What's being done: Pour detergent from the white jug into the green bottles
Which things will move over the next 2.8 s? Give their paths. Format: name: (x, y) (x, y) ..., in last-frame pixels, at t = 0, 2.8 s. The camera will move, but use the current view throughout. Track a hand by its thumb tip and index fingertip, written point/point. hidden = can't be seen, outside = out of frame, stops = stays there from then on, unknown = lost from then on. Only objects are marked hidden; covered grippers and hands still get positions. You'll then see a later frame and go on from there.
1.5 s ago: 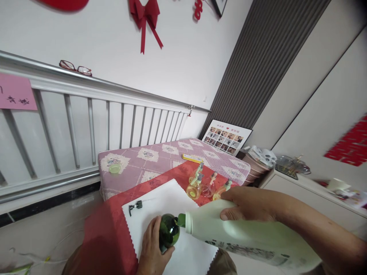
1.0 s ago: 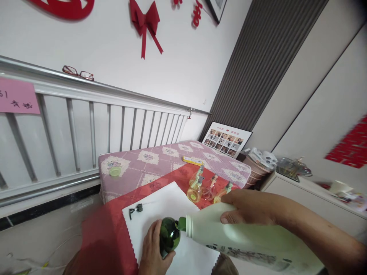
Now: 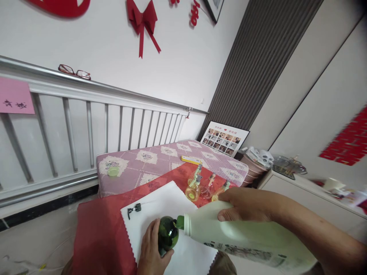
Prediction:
white detergent jug with green spout: (247, 237) (185, 196)
left hand: (164, 247)/(156, 221) (142, 231)/(138, 219)
right hand: (220, 214)/(228, 214) (190, 205)/(190, 203)

